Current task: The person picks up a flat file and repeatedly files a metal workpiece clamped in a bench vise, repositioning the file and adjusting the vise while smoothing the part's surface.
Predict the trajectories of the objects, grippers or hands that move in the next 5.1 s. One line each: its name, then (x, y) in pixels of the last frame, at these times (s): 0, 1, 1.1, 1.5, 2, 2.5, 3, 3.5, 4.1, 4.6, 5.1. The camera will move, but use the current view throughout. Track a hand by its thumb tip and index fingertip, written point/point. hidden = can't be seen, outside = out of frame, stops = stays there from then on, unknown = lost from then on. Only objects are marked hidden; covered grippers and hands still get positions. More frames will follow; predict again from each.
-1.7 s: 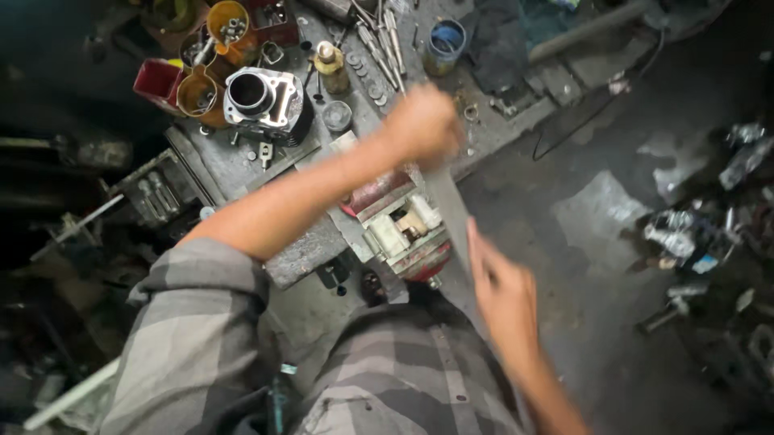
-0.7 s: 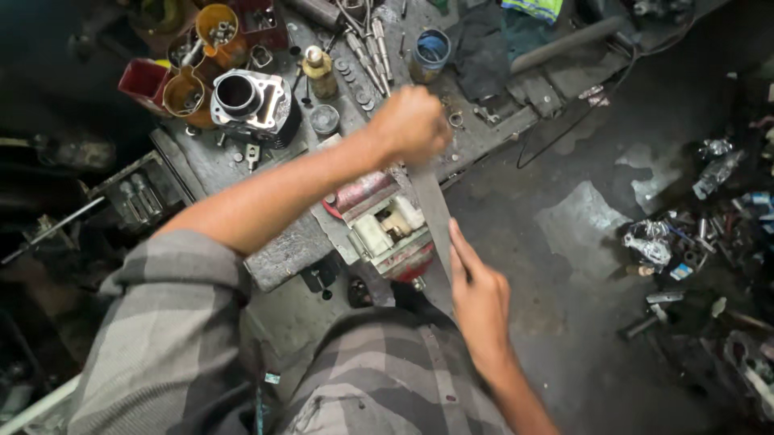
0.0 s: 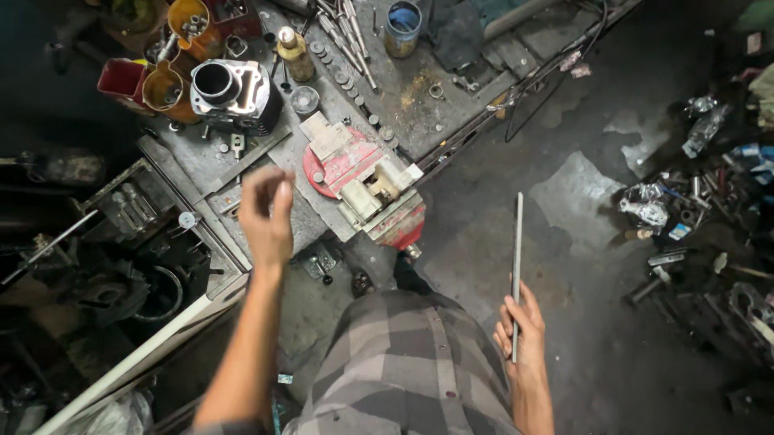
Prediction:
flat metal file: (518, 277) (476, 277) (489, 275) (521, 295) (522, 299) (479, 249) (441, 186) (435, 200) (425, 202) (426, 200) (426, 195)
left hand: (287, 184)/(282, 171) (374, 302)/(371, 289) (396, 296)/(391, 283) (487, 307)/(481, 290) (497, 305)/(490, 289) (408, 288)/(400, 275) (339, 178)/(339, 169) (439, 122)/(407, 137) (417, 124)/(402, 134) (422, 124)/(409, 131) (425, 124)/(409, 130)
right hand: (509, 297)/(509, 277) (477, 305)/(465, 276) (492, 311)/(479, 277) (536, 328)/(510, 295) (539, 330)/(511, 297) (489, 293)/(488, 249) (448, 234)/(461, 194) (448, 241)/(449, 211) (441, 246)/(443, 217) stops

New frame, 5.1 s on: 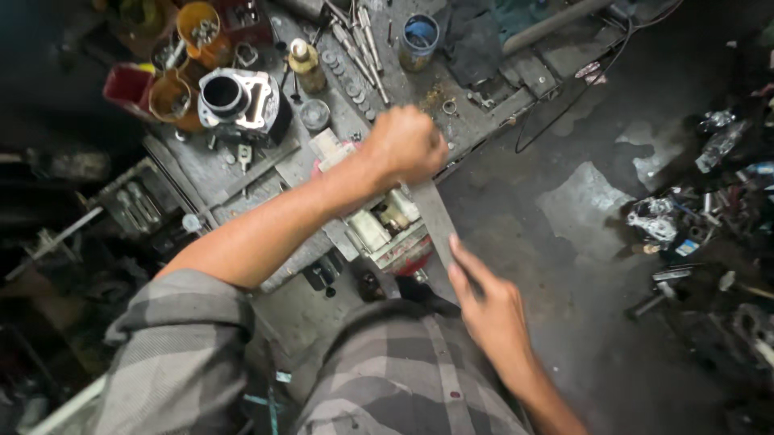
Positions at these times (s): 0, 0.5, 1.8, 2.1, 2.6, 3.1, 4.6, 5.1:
flat metal file: (437, 217) (435, 208) (447, 228) (424, 149) (427, 155) (435, 161) (435, 217) (436, 226)
left hand: (438, 143)/(421, 147) (432, 131)/(416, 135) (449, 144)/(429, 141) (428, 73)/(410, 77) (433, 81)/(413, 86) (437, 84)/(415, 88) (433, 141)/(411, 144) (434, 148)/(414, 151)
right hand: (450, 270)/(455, 238) (446, 257)/(451, 225) (456, 271)/(461, 237) (442, 204)/(447, 176) (447, 210)/(452, 182) (452, 211)/(456, 182) (453, 264)/(455, 233) (457, 271)/(456, 237)

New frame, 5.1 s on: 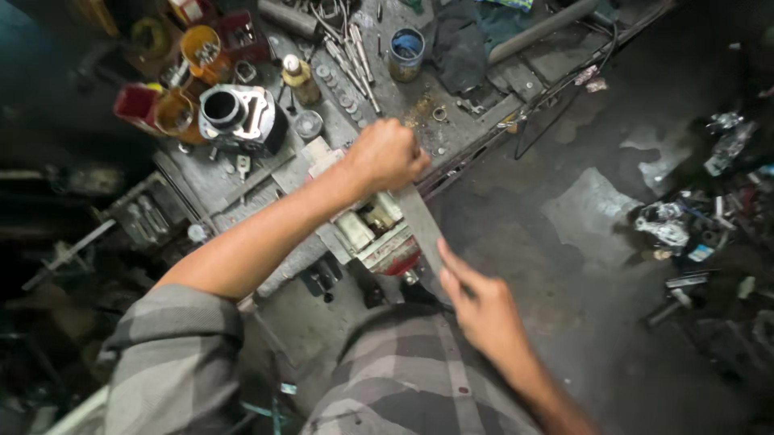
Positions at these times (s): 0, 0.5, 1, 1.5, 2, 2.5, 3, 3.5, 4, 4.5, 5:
flat metal file: (423, 227) (427, 236) (431, 238) (432, 236) (431, 239) (430, 232) (423, 220) (417, 210) (407, 187) (405, 166) (405, 157)
left hand: (421, 154)/(403, 157) (422, 156)/(404, 161) (429, 161)/(412, 165) (429, 161)/(412, 165) (426, 162)/(404, 162) (419, 159)/(405, 158) (411, 155)/(397, 153) (407, 151)/(397, 147) (395, 130)/(383, 126) (392, 111)/(384, 108) (395, 118)/(380, 107)
right hand: (442, 269)/(441, 237) (441, 271)/(441, 241) (444, 276)/(445, 245) (450, 279)/(448, 250) (447, 276)/(445, 249) (448, 269)/(445, 242) (445, 263)/(442, 236) (442, 258)/(439, 234) (431, 230)/(427, 206) (431, 209)/(428, 189) (430, 202)/(427, 183)

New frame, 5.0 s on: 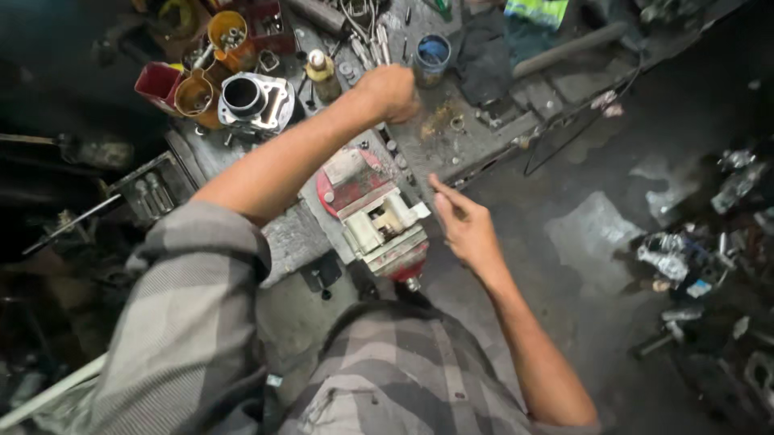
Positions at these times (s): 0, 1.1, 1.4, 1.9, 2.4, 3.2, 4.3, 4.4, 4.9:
flat metal file: (418, 162) (420, 172) (421, 193) (416, 177) (410, 162) (436, 226) (414, 138) (435, 143) hidden
left hand: (413, 122)/(398, 109) (423, 104)/(410, 106) (421, 131)/(413, 130) (421, 125)/(416, 119) (413, 98)/(402, 106) (441, 157)/(428, 159) (422, 76)/(414, 75) (443, 65)/(425, 67) (308, 265)/(308, 259)
right hand: (440, 210)/(438, 191) (436, 225)/(438, 197) (435, 239)/(437, 211) (430, 226)/(434, 203) (426, 212)/(429, 188) (439, 267)/(442, 238) (436, 188)/(440, 168) (451, 185)/(456, 163) (492, 383)/(509, 394)

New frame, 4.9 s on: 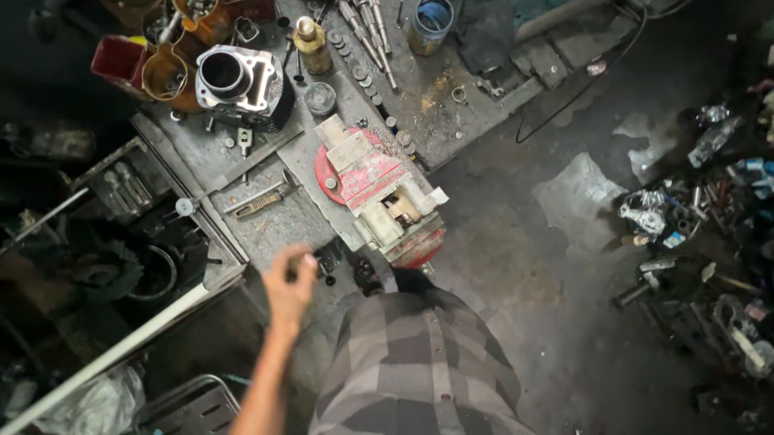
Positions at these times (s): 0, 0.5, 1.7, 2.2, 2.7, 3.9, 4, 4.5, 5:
flat metal file: hidden hidden hidden hidden hidden (495, 212) (484, 200) (449, 199) (439, 197)
small open can with blue inside: (429, 27) (429, 27) (429, 27) (426, 21) outside outside stops
left hand: (310, 255)/(309, 248) (449, 307)/(451, 289) (541, 227)/(519, 193) (436, 20)/(379, 10) outside (436, 294)/(433, 284) (391, 282)/(390, 272) (444, 110)/(425, 110) (440, 118)/(423, 130)
right hand: (492, 350)/(507, 357) (513, 359)/(526, 373) (555, 263)/(544, 255) unknown

